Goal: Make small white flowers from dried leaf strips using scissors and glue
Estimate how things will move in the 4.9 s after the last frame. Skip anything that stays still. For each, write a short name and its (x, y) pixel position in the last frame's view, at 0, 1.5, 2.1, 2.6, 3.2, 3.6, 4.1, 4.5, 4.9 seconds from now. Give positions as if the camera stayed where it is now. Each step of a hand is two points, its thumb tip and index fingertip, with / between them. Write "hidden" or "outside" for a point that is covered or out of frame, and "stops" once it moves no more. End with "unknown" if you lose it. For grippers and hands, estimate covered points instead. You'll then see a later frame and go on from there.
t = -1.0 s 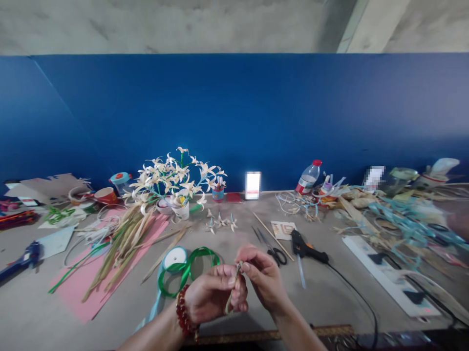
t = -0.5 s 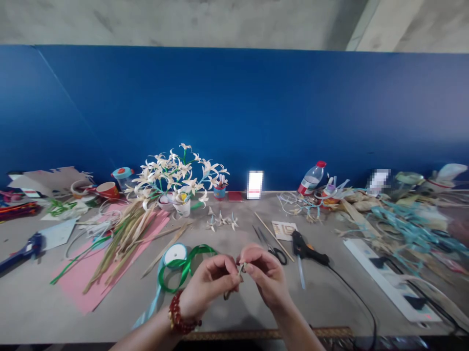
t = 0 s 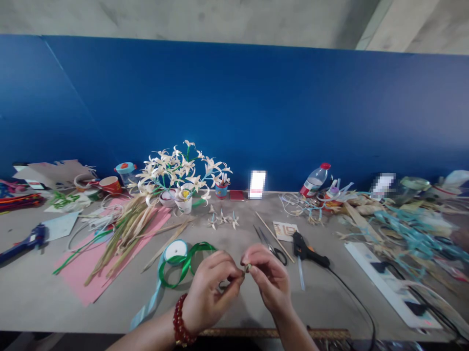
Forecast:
small twisted leaf piece: (245, 269) (249, 281) (252, 289) (252, 284) (250, 283) (249, 283) (248, 280) stops
left hand: (241, 277)/(241, 288) (244, 286)/(245, 298) (247, 295)/(247, 304) (246, 294)/(246, 300) (243, 289)/(243, 297) (242, 290)/(244, 299) (242, 287)/(242, 297) stops
right hand: (252, 267)/(247, 265) (258, 278)/(253, 253) (259, 286)/(248, 264) (257, 280)/(246, 260) (256, 278)/(250, 254) (254, 276)/(249, 251) (254, 276)/(252, 243) stops

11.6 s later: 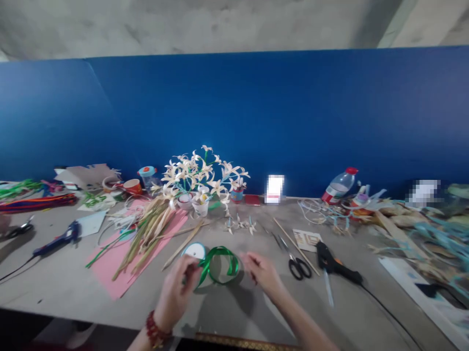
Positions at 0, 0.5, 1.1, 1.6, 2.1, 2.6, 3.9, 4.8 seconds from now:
wide dried leaf strip: (182, 248) (186, 242) (182, 247) (243, 299) (248, 289) (249, 285) (297, 321) (258, 262)
wooden stick: (296, 247) (296, 247) (296, 247) (296, 247) (296, 247) (296, 247) (296, 247) (291, 234)
left hand: (196, 272)/(199, 267) (176, 257)/(180, 255) (177, 261)/(175, 270) (243, 319)/(236, 317) (248, 289)/(244, 299) (246, 288)/(246, 298) (238, 275)/(248, 264) (258, 292)/(257, 319)
right hand: (242, 249)/(245, 268) (245, 296)/(234, 298) (259, 304)/(254, 312) (244, 307)/(246, 317) (251, 290)/(252, 295) (254, 289)/(254, 295) (275, 287)/(280, 298) (287, 234)/(290, 233)

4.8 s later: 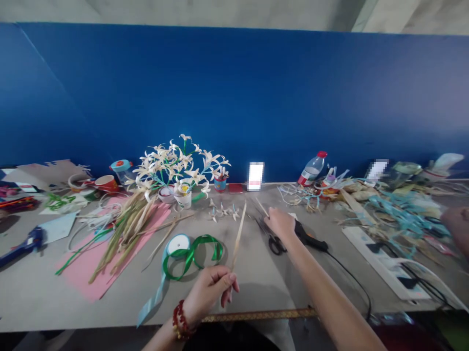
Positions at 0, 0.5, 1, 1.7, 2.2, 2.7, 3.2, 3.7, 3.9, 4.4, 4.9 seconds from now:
wide dried leaf strip: (237, 244) (241, 241) (254, 232) (250, 247) (252, 247) (247, 268) (253, 268) (241, 273) (244, 272) (258, 262) (249, 256)
wooden stick: (270, 215) (266, 244) (255, 251) (242, 266) (238, 271) (250, 278) (240, 275) (249, 278) (260, 279) (296, 256) (239, 270)
left hand: (236, 270)/(237, 294) (239, 275)/(241, 298) (243, 275)/(241, 282) (238, 271)/(237, 281) (233, 272)/(235, 279) (225, 268)/(225, 276) (232, 271)/(232, 277) (225, 269)/(226, 276) (218, 263)/(220, 271) (222, 259)/(223, 268) (234, 267)/(234, 276)
right hand: (266, 216)/(269, 216) (261, 241)/(259, 239) (242, 256)/(248, 266) (242, 263)/(244, 288) (238, 268)/(244, 296) (250, 269)/(259, 300) (238, 273)/(242, 295) (249, 270)/(256, 302) (261, 270)/(269, 303) (305, 257)/(291, 282) (239, 265)/(246, 290)

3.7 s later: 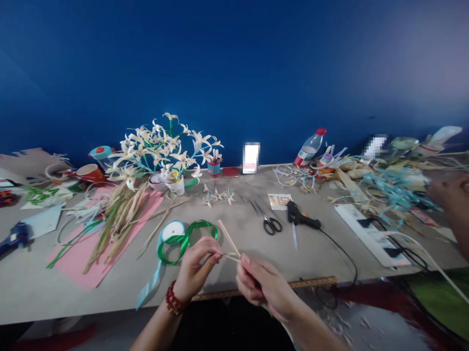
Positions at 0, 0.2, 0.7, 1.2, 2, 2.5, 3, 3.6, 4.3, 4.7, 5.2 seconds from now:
wide dried leaf strip: (236, 257) (240, 256) (253, 246) (244, 240) (247, 245) (243, 240) (238, 270) (234, 266) (236, 252) (232, 253) (219, 301)
wooden stick: (244, 262) (256, 263) (292, 238) (234, 254) (254, 245) (237, 259) (249, 269) (240, 269) (236, 261) (236, 263) (236, 272)
left hand: (220, 253)/(221, 261) (213, 248)/(215, 256) (217, 244)/(218, 253) (229, 252)/(229, 259) (225, 252)/(223, 261) (234, 259)/(229, 265) (227, 261)/(226, 266) (231, 265)/(228, 270) (231, 261)/(228, 267) (232, 262)/(230, 264) (229, 268)/(230, 271)
right hand: (244, 254)/(251, 284) (256, 255)/(265, 285) (302, 239)/(287, 263) (235, 249)/(242, 272) (260, 249)/(260, 272) (236, 256)/(241, 281) (246, 258)/(262, 286) (239, 257)/(252, 287) (234, 257)/(236, 283) (234, 256)/(242, 285) (235, 260)/(247, 289)

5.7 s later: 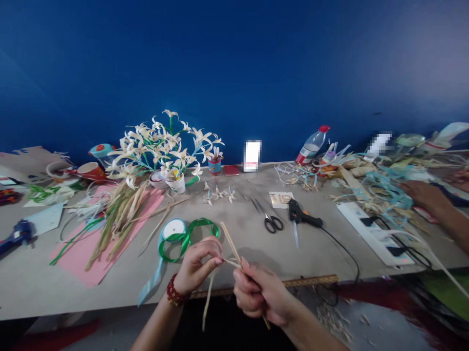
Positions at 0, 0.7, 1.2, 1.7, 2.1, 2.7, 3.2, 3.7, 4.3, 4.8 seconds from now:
wide dried leaf strip: (212, 283) (220, 274) (222, 276) (237, 258) (244, 257) (228, 246) (221, 235) (202, 231) (207, 229) (218, 247)
wooden stick: (243, 269) (236, 260) (241, 265) (259, 263) (283, 267) (255, 240) (251, 254) stops
black-handled scissors: (270, 218) (270, 218) (270, 218) (270, 218) (270, 218) (270, 218) (271, 220) (278, 226) (247, 250) (244, 258)
looped green ribbon: (188, 238) (188, 238) (188, 238) (188, 238) (188, 238) (188, 238) (188, 238) (182, 239) (171, 242) (171, 242)
left hand: (222, 260)/(222, 265) (223, 256)/(224, 259) (221, 256)/(222, 261) (210, 250)/(210, 257) (206, 246)/(203, 256) (221, 259)/(222, 262) (218, 251)/(219, 251) (200, 242)/(200, 246) (214, 248)/(211, 243) (223, 256)/(226, 261)
right hand: (244, 256)/(256, 288) (234, 258)/(238, 283) (237, 259)/(247, 286) (255, 259)/(269, 287) (282, 259)/(295, 291) (259, 235)/(256, 234) (277, 227)/(275, 225) (280, 225)/(278, 227) (232, 261)/(236, 256) (229, 264)/(238, 258)

